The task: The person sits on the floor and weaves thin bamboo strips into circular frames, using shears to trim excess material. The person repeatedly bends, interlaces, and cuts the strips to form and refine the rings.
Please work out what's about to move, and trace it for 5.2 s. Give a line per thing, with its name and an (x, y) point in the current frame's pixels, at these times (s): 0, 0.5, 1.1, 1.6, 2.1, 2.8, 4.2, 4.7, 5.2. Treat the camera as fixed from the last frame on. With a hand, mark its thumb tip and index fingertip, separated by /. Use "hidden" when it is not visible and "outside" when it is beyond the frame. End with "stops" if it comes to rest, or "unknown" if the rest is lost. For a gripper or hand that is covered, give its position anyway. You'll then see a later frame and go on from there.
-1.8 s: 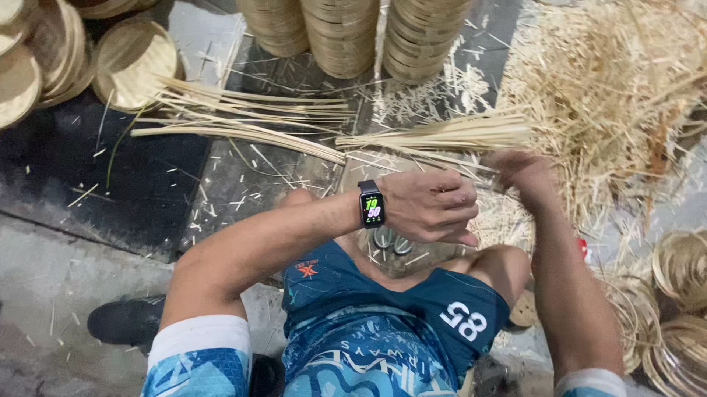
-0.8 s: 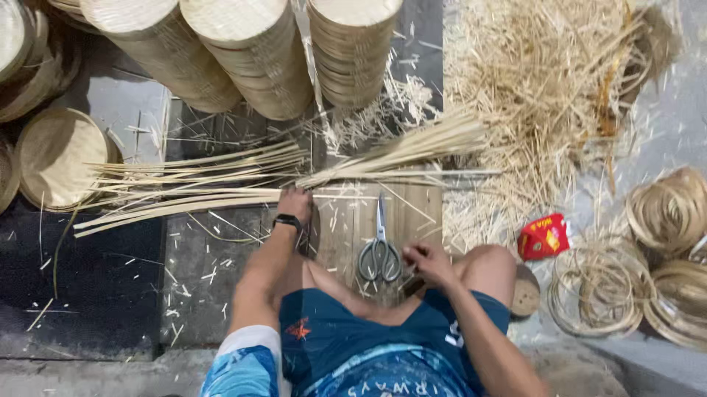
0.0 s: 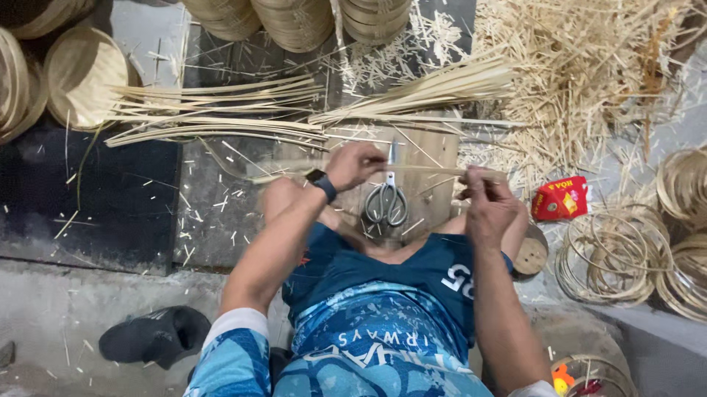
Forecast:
flat bamboo rim strip: (326, 168) (411, 176) (391, 165) (431, 220) (437, 225) (426, 221) (366, 130) (315, 136) (393, 150)
left hand: (386, 166)/(387, 157) (366, 181)/(356, 193) (248, 136)/(250, 136) (322, 137)/(339, 143) (431, 175)/(427, 187) (435, 190)/(433, 201) (327, 138)/(337, 141) (280, 143)/(295, 146) (343, 156)/(357, 160)
right hand: (473, 173)/(470, 170) (531, 185)/(531, 186) (584, 199)/(571, 208) (568, 187)/(540, 173) (485, 189)/(488, 199) (467, 209)/(446, 202) (428, 185)/(428, 176) (452, 163)/(454, 150) (443, 183)/(440, 179)

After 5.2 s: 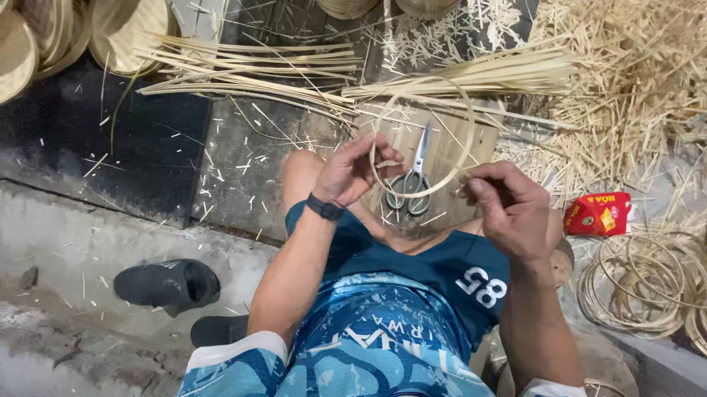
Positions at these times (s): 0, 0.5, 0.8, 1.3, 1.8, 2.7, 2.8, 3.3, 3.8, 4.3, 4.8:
flat bamboo rim strip: (422, 137) (410, 122) (402, 121) (405, 128) (445, 168) (456, 180) (466, 225) (405, 154) (468, 222) (396, 140) (436, 157)
thin bamboo binding strip: (455, 182) (426, 167) (424, 178) (426, 178) (417, 172) (438, 197) (482, 210) (442, 145) (455, 169) (346, 230) (436, 186)
left hand: (367, 138)/(381, 144) (389, 161)/(405, 162) (394, 163)/(403, 160) (391, 167)/(401, 165) (411, 191)/(416, 200) (409, 203)/(419, 208) (432, 238)/(437, 247) (394, 193)/(409, 191) (431, 230)/(438, 234) (392, 168)/(398, 172) (414, 195)/(424, 187)
right hand: (474, 180)/(471, 176) (450, 179)/(453, 181) (436, 186)/(438, 189) (442, 186)/(448, 187) (422, 149)/(417, 149) (439, 174)/(433, 175) (417, 173)/(412, 180) (412, 208)/(402, 198) (399, 160)/(393, 163) (404, 211)/(403, 205) (420, 179)/(410, 176)

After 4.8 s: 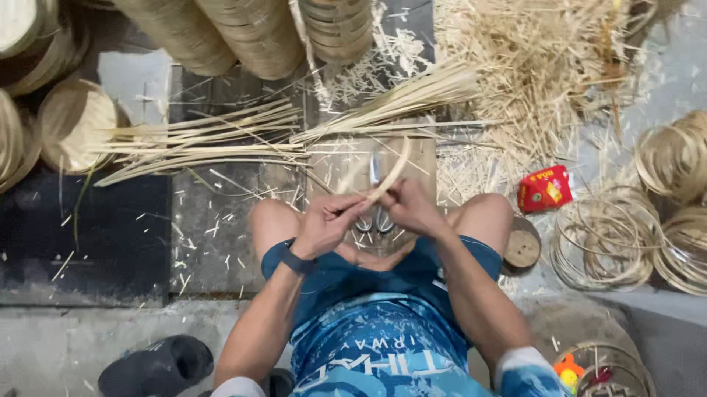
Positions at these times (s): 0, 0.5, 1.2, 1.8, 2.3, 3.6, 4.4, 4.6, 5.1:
flat bamboo rim strip: (378, 171) (373, 170) (407, 218) (358, 222) (379, 222) (351, 125) (354, 158) (366, 171) (370, 177)
thin bamboo binding strip: (387, 196) (365, 209) (434, 230) (351, 283) (352, 201) (366, 184) (397, 264) stops
left hand: (368, 208)/(375, 199) (345, 188)/(345, 172) (355, 198)/(358, 194) (361, 180)/(367, 179) (354, 173)/(349, 180) (351, 170)/(349, 154) (306, 149)/(308, 145) (315, 146)/(316, 153) (318, 131)/(322, 158)
right hand: (371, 194)/(362, 194) (377, 196)/(375, 198) (367, 193)/(368, 195) (366, 187)/(374, 173) (378, 185)/(374, 174) (373, 188)/(366, 191) (422, 133)/(410, 132) (410, 134)/(395, 142) (422, 134)/(400, 144)

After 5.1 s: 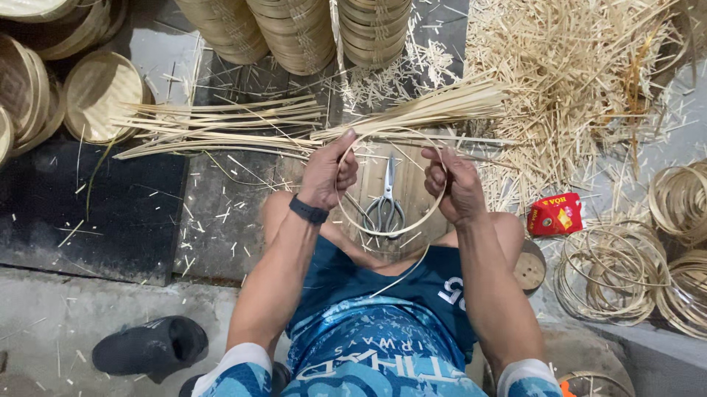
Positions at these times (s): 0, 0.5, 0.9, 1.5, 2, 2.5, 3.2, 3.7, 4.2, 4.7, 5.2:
flat bamboo rim strip: (392, 184) (399, 222) (407, 231) (381, 220) hidden hidden hidden hidden hidden hidden hidden
thin bamboo binding strip: (407, 273) (389, 196) (383, 197) hidden hidden hidden hidden hidden hidden hidden hidden
flat bamboo rim strip: hidden hidden hidden hidden (270, 128) (210, 121) (310, 225) (289, 224) (299, 229) (296, 234) (317, 156)
thin bamboo binding strip: hidden hidden hidden hidden hidden hidden hidden (312, 223) (316, 213) (319, 201) (323, 189)
left hand: (348, 133)/(348, 160) (369, 135)/(384, 179) (378, 131)/(379, 179) (349, 166)/(356, 181) (334, 176)/(329, 184) (333, 158)/(338, 153) (244, 162)/(258, 169) (285, 196)/(289, 208) (296, 211)/(298, 218) (307, 218)/(307, 228) (306, 191)/(313, 186)
right hand: (449, 150)/(425, 157) (392, 176)/(381, 167) (387, 180)/(387, 176) (405, 185)/(404, 175) (404, 130)/(405, 124) (413, 171)/(408, 177) (352, 165)/(349, 140) (310, 209)/(282, 207) (311, 215)/(308, 201) (306, 219)/(302, 213) (328, 188)/(331, 187)

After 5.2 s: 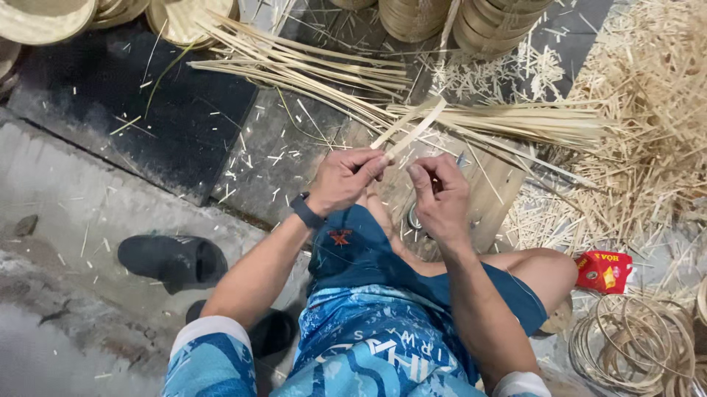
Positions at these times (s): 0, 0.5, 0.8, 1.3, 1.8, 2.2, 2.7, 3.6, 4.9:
flat bamboo rim strip: (407, 130) (419, 148) (449, 181) (437, 152) (470, 195) (451, 135) (452, 163) (443, 130) (418, 189)
thin bamboo binding strip: (404, 168) (402, 174) (421, 185) (459, 67) (450, 179) (408, 153) (473, 167) (446, 170) (456, 193)
left hand: (383, 162)/(389, 158) (389, 169)/(396, 173) (413, 196)/(421, 194) (420, 169)/(420, 173) (427, 204)/(434, 201) (422, 155)/(423, 158) (421, 175)/(434, 169) (431, 169)/(439, 162) (443, 169)/(447, 161)
right hand: (411, 168)/(412, 168) (411, 175)/(412, 174) (424, 166)/(428, 166) (456, 189)/(451, 190) (433, 169)/(426, 173) (445, 201)/(444, 191) (460, 163)/(448, 163) (452, 177)/(454, 170) (471, 169)/(474, 172)

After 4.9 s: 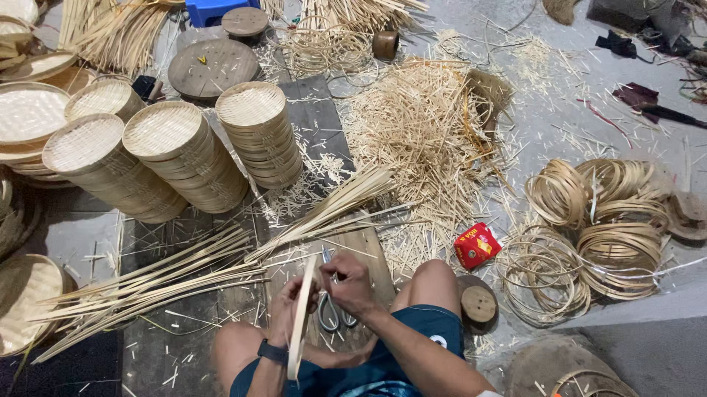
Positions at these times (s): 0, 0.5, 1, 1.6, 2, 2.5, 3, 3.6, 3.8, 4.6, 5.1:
metal scissors: (333, 303) (333, 303) (333, 303) (333, 303) (333, 303) (333, 303) (329, 306) (322, 331) (325, 333) (335, 329) (309, 318)
flat bamboo rim strip: (300, 316) (312, 329) (247, 304) (249, 331) (190, 322) (233, 297) (241, 291) (271, 292) (279, 296) (209, 336) (278, 288)
thin bamboo binding strip: (320, 298) (290, 336) (270, 310) outside (270, 317) (266, 279) (270, 279) (287, 280) hidden hidden hidden
left hand: (312, 288)/(312, 280) (309, 283)/(321, 287) (247, 301)/(243, 297) (224, 353)/(222, 331) (179, 338)/(177, 329) (208, 309)/(210, 302) (226, 313)/(226, 307) (257, 314)/(258, 308) (268, 313)/(270, 307) (187, 343)/(192, 342) (292, 314)/(297, 321)
right hand: (315, 275)/(320, 275) (321, 290)/(318, 284) (268, 295)/(268, 299) (239, 380)/(258, 383) (312, 280)/(306, 294) (326, 336)/(343, 320) (331, 332)/(344, 320) (330, 357)/(340, 333) (329, 358)/(343, 339) (348, 348)/(354, 327) (306, 322)/(305, 301)

